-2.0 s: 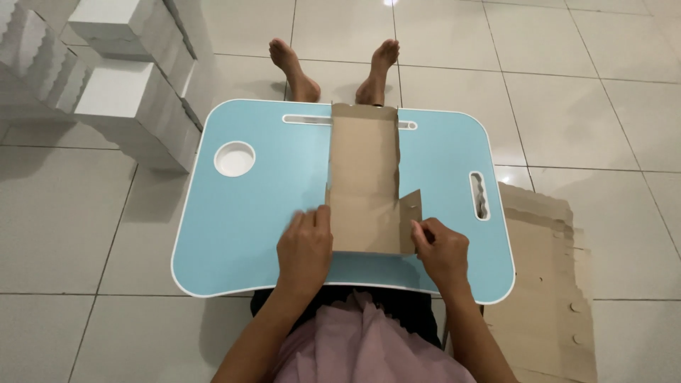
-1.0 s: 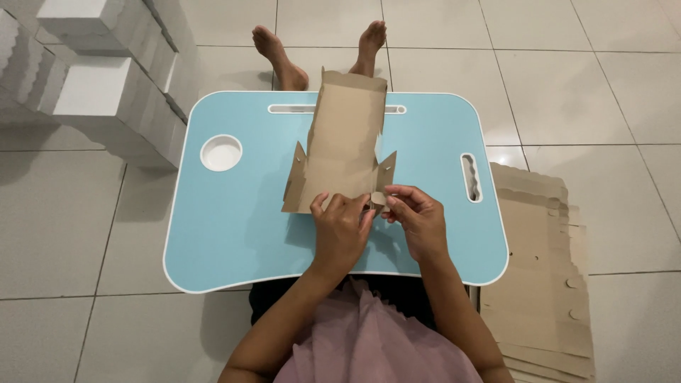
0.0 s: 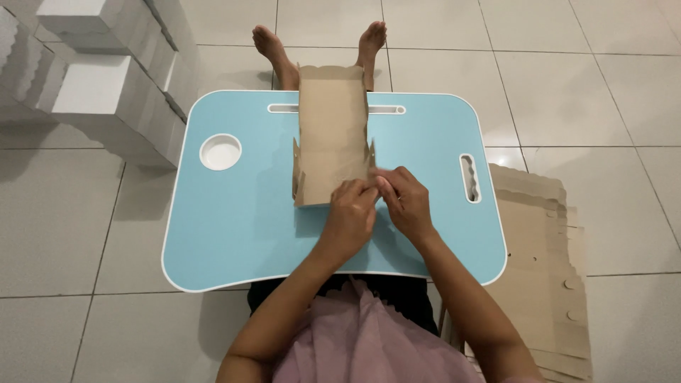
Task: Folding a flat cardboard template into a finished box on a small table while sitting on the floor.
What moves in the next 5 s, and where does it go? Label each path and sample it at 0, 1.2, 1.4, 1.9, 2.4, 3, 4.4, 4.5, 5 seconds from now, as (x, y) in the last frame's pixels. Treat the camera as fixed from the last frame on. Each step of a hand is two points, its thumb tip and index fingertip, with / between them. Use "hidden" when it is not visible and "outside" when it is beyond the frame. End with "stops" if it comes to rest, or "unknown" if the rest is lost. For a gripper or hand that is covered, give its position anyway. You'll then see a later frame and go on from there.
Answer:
white and brown cardboard box template: (334, 147) (352, 140) (351, 139) (348, 139) (337, 143) (340, 141) (334, 121) stops
left hand: (374, 200)/(383, 192) (323, 192)/(315, 169) (325, 193)/(314, 169) (334, 190)/(323, 169) (317, 150)/(315, 131) (368, 116)/(366, 120) (374, 140)/(368, 130) (374, 140)/(368, 130) (370, 135)/(369, 126)
right hand: (379, 176)/(373, 170) (343, 198)/(343, 188) (344, 197)/(344, 185) (341, 198)/(339, 186) (394, 137)/(397, 150) (391, 131)/(388, 142) (374, 135)/(381, 143) stops

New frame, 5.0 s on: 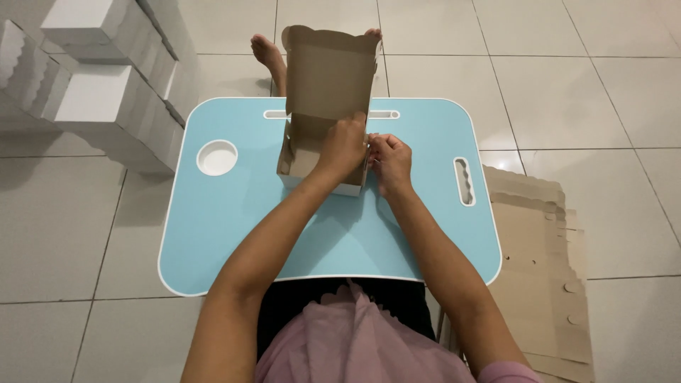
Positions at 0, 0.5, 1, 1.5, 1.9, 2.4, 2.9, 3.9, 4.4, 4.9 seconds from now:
white and brown cardboard box template: (326, 123) (330, 120) (349, 123) (347, 128) (345, 129) (347, 123) (343, 122) (352, 125) (354, 127) (351, 131)
left hand: (364, 139)/(362, 130) (365, 151)/(369, 138) (293, 129)/(288, 122) (311, 152)/(303, 137) (305, 150)/(299, 137) (301, 151)/(300, 134) (302, 145)/(294, 140) (300, 141)/(298, 139) (304, 145)/(296, 138) (301, 149)/(293, 139)
right hand: (370, 136)/(371, 144) (374, 130)/(376, 143) (386, 136)/(385, 130) (382, 131)/(381, 122) (382, 134)/(397, 123) (312, 140)/(314, 141) (311, 150)/(306, 137) (322, 143)/(319, 139) (320, 140)/(321, 135) (310, 149)/(315, 146)

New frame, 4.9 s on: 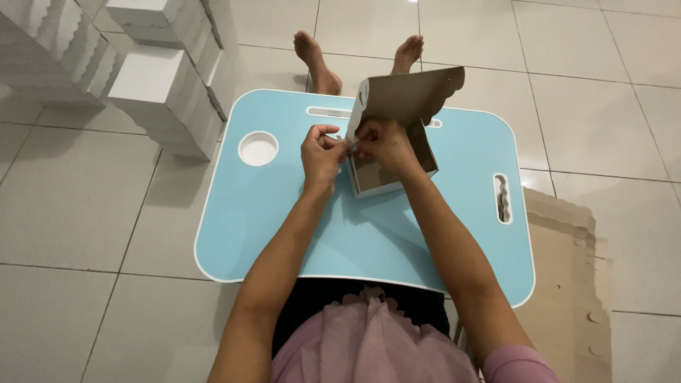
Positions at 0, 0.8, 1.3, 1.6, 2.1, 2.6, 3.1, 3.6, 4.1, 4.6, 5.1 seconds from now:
white and brown cardboard box template: (397, 130) (399, 147) (393, 148) (375, 138) (366, 131) (356, 141) (354, 136) (355, 137) (357, 138) (358, 139) (364, 137)
left hand: (345, 143)/(338, 132) (344, 138)/(335, 112) (352, 146)/(351, 120) (337, 116)/(337, 116) (327, 109)/(321, 105) (424, 114)/(403, 104) (406, 127)/(406, 120) (404, 131)/(402, 126) (406, 135)/(403, 131) (407, 136)/(407, 133) (414, 149)/(426, 133)
right hand: (353, 143)/(357, 141) (360, 142)/(371, 132) (367, 151)/(367, 146) (451, 154)/(447, 154) (407, 132)/(408, 122) (419, 128)/(414, 122) (424, 126)/(423, 123) (415, 136)/(413, 132) (414, 138)/(412, 132) (412, 139)/(412, 132) (405, 141)/(428, 117)

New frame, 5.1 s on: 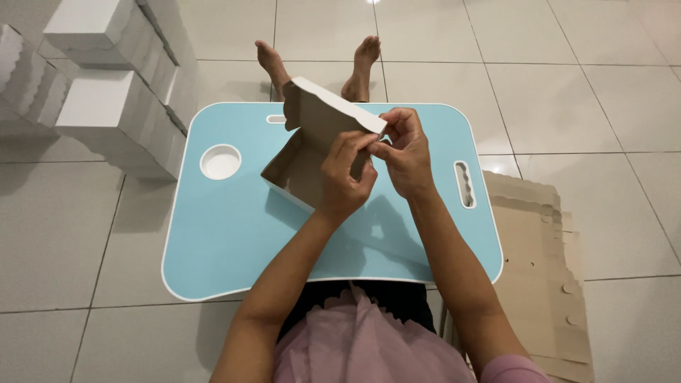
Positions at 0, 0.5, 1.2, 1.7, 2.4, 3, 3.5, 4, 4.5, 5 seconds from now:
white and brown cardboard box template: (321, 145) (349, 153) (378, 169) (378, 168) (375, 159) (368, 156) (369, 153) (365, 159) (358, 166) (357, 171)
left hand: (371, 152)/(379, 136) (318, 129)/(302, 118) (337, 135)/(338, 134) (336, 136)/(337, 139) (333, 137)/(332, 140) (326, 134)/(324, 134) (330, 135)/(328, 132) (320, 129)/(315, 132) (308, 127)/(298, 113) (311, 151)/(319, 125)
right hand: (362, 144)/(382, 119) (401, 117)/(413, 108) (354, 118)/(354, 123) (343, 117)/(345, 133) (357, 128)/(357, 129) (343, 131)/(336, 137) (343, 131)/(343, 130) (367, 131)/(365, 125) (397, 147)/(397, 150) (393, 144)/(387, 136)

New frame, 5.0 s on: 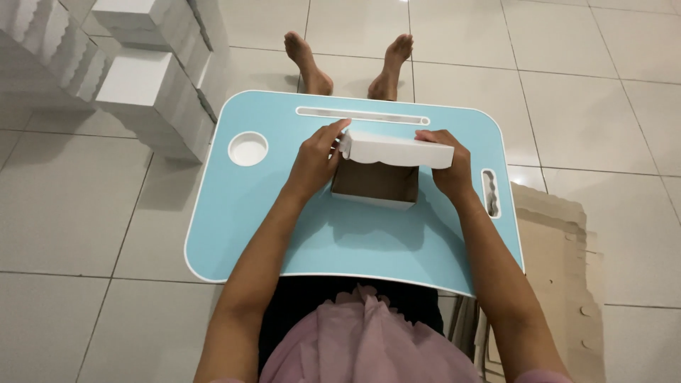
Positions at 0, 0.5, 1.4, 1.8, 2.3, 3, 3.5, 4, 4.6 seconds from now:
white and brown cardboard box template: (383, 167) (382, 167) (380, 169) (381, 168) (379, 165) (381, 167) (202, 141) (76, 76) (115, 73)
left hand: (338, 143)/(349, 117) (331, 142)/(343, 131) (331, 132)/(316, 98) (366, 152)/(350, 117) (360, 156)/(350, 119) (354, 158)/(333, 131) (213, 152)/(174, 145) (113, 116)/(72, 119) (128, 88)/(76, 85)
right hand: (423, 142)/(418, 134) (412, 148)/(409, 137) (447, 140)/(451, 103) (397, 160)/(413, 124) (384, 161)/(408, 128) (414, 172)/(424, 148) (282, 116)/(266, 108) (204, 130)/(197, 118) (205, 122)/(202, 110)

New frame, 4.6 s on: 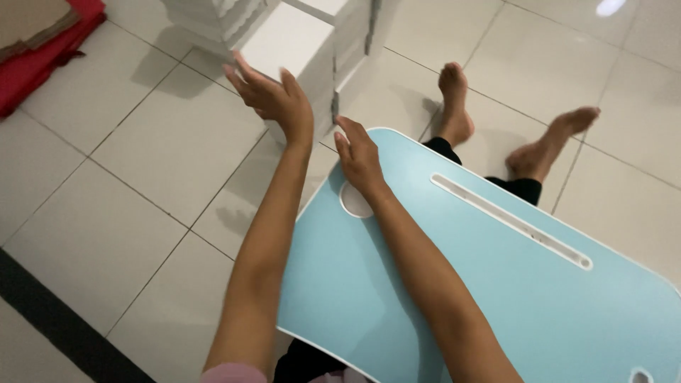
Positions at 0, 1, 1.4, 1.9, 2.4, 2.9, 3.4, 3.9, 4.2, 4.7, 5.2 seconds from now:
flat brown cardboard box template: hidden outside outside outside (502, 336) (448, 300) (454, 294) (452, 285) (454, 297) (465, 307) (466, 307)
left hand: (283, 71)/(241, 55) (579, 318)/(599, 280) (616, 382)/(642, 349) (581, 358)/(617, 337) (467, 217)/(468, 181) (454, 249)/(466, 210) (456, 245)/(459, 205) (474, 200)/(470, 163) (454, 202)/(456, 161) (418, 311)/(432, 276) (416, 317)/(427, 277)
right hand: (337, 135)/(338, 118) (657, 325)/(673, 320) (600, 382)/outside outside (449, 246)/(450, 241) (473, 246)/(493, 226) (463, 204)/(478, 183) (486, 189)/(514, 174) (482, 207)/(516, 186) (490, 332)/(521, 302) (454, 372)/(491, 337)

